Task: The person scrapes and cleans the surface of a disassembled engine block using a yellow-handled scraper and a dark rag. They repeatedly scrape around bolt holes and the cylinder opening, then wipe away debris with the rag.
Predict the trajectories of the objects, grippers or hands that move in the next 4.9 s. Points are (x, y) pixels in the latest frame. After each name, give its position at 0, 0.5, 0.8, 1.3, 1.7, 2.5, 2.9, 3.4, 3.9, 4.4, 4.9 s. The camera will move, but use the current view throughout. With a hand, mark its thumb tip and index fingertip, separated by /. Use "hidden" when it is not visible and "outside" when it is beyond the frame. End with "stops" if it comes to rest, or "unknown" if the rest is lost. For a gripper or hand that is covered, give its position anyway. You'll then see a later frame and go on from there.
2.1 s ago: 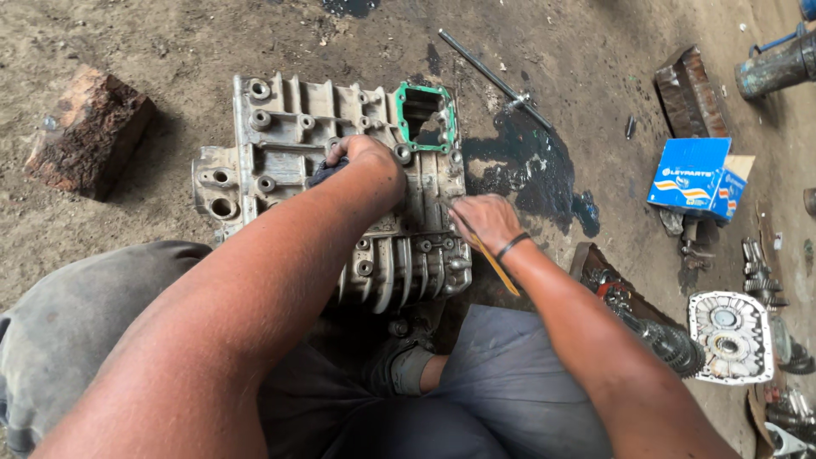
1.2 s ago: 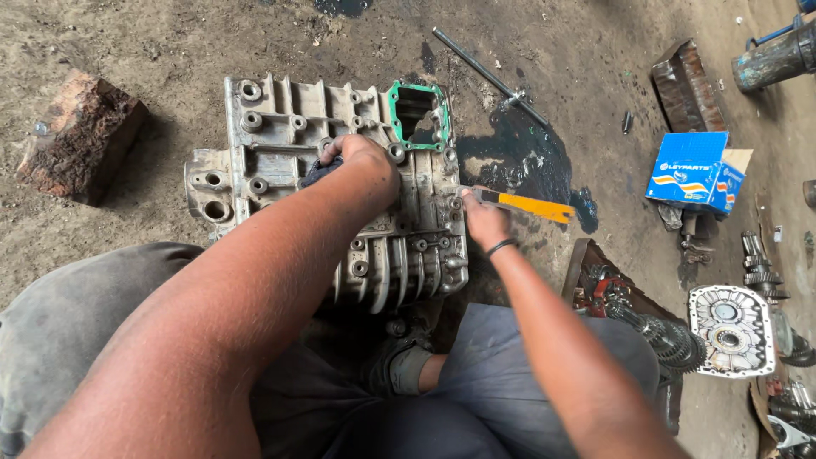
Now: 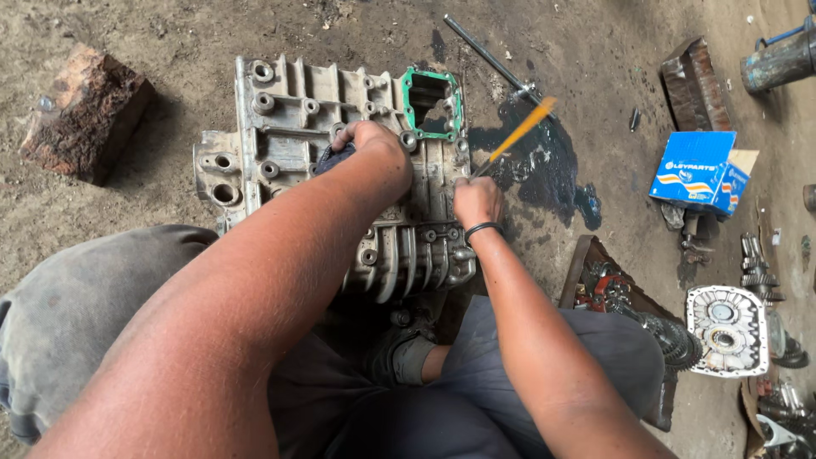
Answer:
yellow hacksaw-blade scraper: (515, 136) (506, 178) (508, 177) (511, 169) (499, 164) (520, 143) (473, 186) (514, 173) (494, 185) (489, 157) (489, 164)
left hand: (360, 198)/(364, 170) (355, 193)/(359, 165) (357, 190)/(362, 163) (359, 187)/(361, 161) (369, 184)/(369, 160) (361, 187)/(362, 159) (358, 187)/(361, 156) (357, 184)/(360, 157) (357, 184)/(357, 157) (355, 185)/(355, 156) (349, 188)/(349, 156)
right hand: (460, 180)/(464, 195) (453, 192)/(465, 210) (455, 189)/(465, 213) (453, 182)/(460, 204) (455, 169)/(462, 192) (455, 173)/(463, 175) (453, 180)/(461, 187) (453, 182)/(464, 186) (445, 190)/(455, 196) (443, 175)/(452, 188) (441, 173)/(451, 183)

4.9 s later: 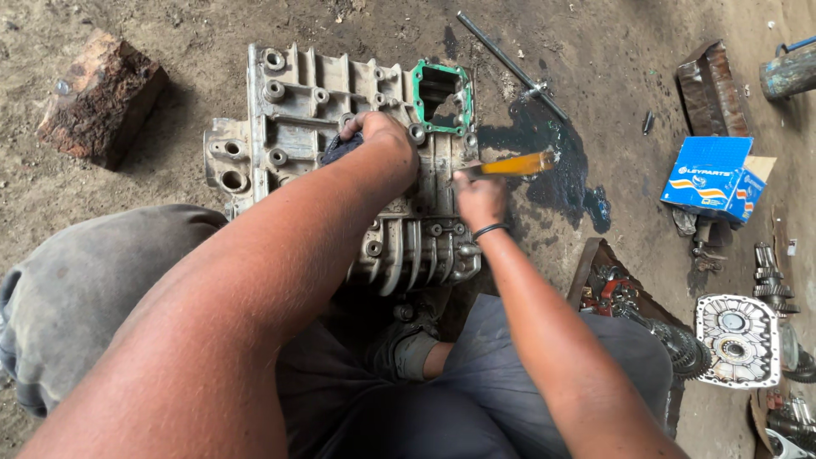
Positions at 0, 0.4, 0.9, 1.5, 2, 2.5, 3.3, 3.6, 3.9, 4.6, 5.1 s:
yellow hacksaw-blade scraper: (509, 167) (535, 163) (503, 188) (532, 195) (543, 192) (504, 185) (443, 32) (445, 44) (448, 61) (423, 55) (452, 49)
dark rag: (339, 149) (342, 149) (344, 150) (409, 204) (356, 198) (375, 181) (285, 162) (288, 154) (284, 160) (282, 168) (280, 169)
left hand: (369, 183)/(370, 153) (370, 188)/(373, 156) (381, 184)/(382, 158) (439, 195)/(433, 179) (375, 186)/(363, 182) (360, 174)/(361, 155) (371, 153)/(351, 127) (373, 148)/(353, 120) (370, 148)/(354, 122) (363, 149)/(353, 128) (361, 151)/(354, 127)
right hand: (460, 174)/(469, 185) (465, 183)/(471, 181) (459, 186)/(466, 191) (453, 185)/(453, 195) (478, 175)/(478, 180) (435, 183)/(439, 189) (400, 75)/(407, 86) (397, 75)/(402, 84) (405, 79)/(411, 91) (401, 75)/(406, 90) (399, 74)/(405, 85)

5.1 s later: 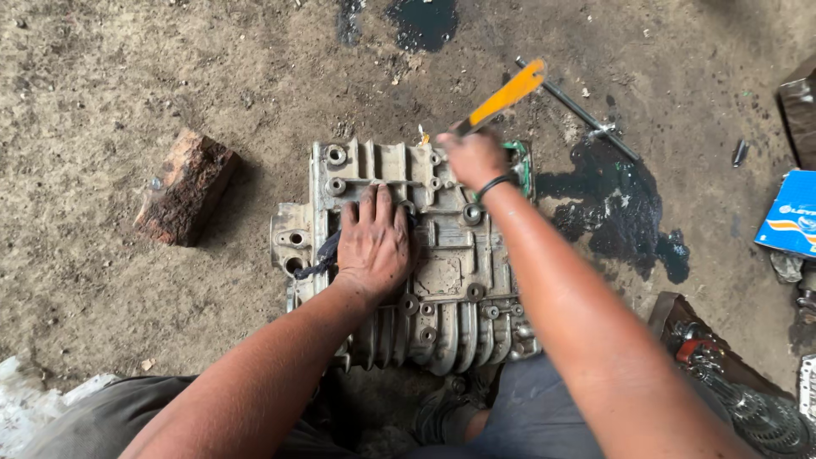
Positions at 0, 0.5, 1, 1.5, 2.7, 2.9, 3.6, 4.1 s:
yellow hacksaw-blade scraper: (498, 101) (497, 107) (473, 109) (488, 83) (477, 147) (491, 126) (496, 154) (461, 103)
right hand: (441, 134)/(448, 142) (440, 139)/(451, 154) (440, 144)/(443, 161) (442, 141)/(456, 149) (446, 152)/(458, 168) (449, 161)/(454, 177) (425, 174)/(437, 178) (417, 146)/(420, 146)

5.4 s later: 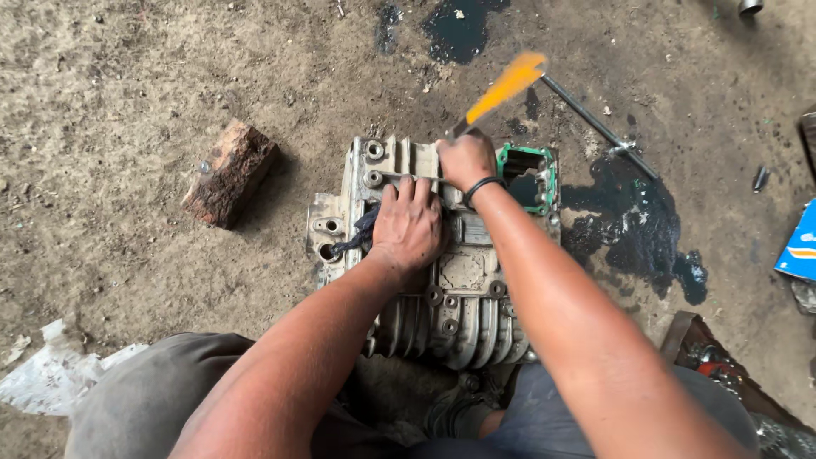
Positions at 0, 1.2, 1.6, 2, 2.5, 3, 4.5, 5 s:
yellow hacksaw-blade scraper: (497, 94) (497, 98) (496, 101) (523, 107) (533, 135) (518, 115) (494, 79) (516, 84)
left hand: (433, 215)/(426, 207) (436, 217)/(430, 206) (435, 216)/(429, 207) (439, 241)/(430, 207) (427, 218)/(421, 175) (429, 217)/(420, 179) (433, 207)/(421, 171) (433, 204)/(420, 170)
right hand: (447, 139)/(455, 147) (451, 143)/(456, 151) (451, 142)/(464, 157) (453, 141)/(467, 157) (466, 149)/(478, 166) (466, 146)/(474, 162) (457, 136)/(461, 150) (461, 131)/(472, 145)

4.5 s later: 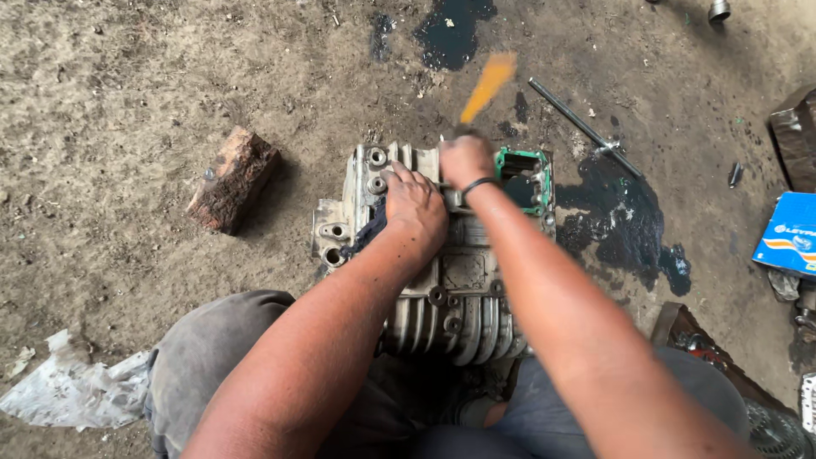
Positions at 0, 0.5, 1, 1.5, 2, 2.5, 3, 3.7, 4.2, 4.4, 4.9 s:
yellow hacksaw-blade scraper: (483, 93) (504, 98) (490, 99) (504, 83) (516, 91) (523, 86) (531, 91) (531, 73) (491, 79) (532, 72) (516, 68)
left hand: (432, 212)/(419, 179) (432, 210)/(418, 178) (432, 207)/(419, 179) (430, 202)/(419, 178) stops
right hand: (450, 146)/(454, 159) (453, 142)/(464, 155) (455, 142)/(460, 154) (456, 133)/(472, 142) (455, 136)/(460, 151) (461, 136)/(476, 148) (459, 138)/(462, 150) (464, 132)/(479, 142) (461, 134)/(472, 142) (456, 140)/(466, 139) (462, 134)/(472, 140)

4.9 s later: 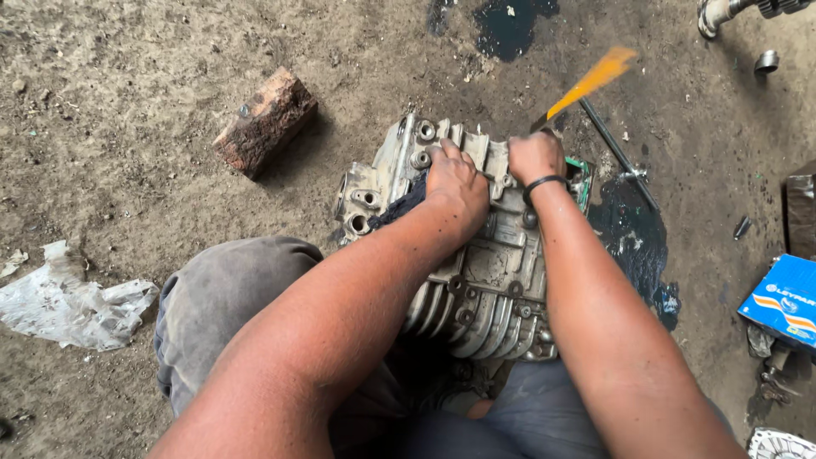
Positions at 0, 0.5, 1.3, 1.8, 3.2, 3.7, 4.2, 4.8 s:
yellow hacksaw-blade scraper: (580, 91) (580, 93) (584, 93) (574, 89) (505, 180) (476, 237) (470, 146) (462, 157)
dark rag: (403, 203) (404, 200) (405, 197) (404, 198) (436, 228) stops
left hand: (474, 198)/(467, 172) (471, 202)/(467, 171) (475, 198)/(471, 167) (472, 197)/(468, 167) (485, 191)/(470, 163) (469, 202)/(473, 185) (473, 169)/(463, 161) (474, 162)/(472, 160)
right hand: (507, 143)/(514, 152) (503, 142)/(507, 152) (510, 133)/(522, 147) (505, 136)/(519, 146) (494, 167)/(496, 164) (486, 204)/(491, 192) (447, 229)/(465, 208) (446, 242)/(460, 213)

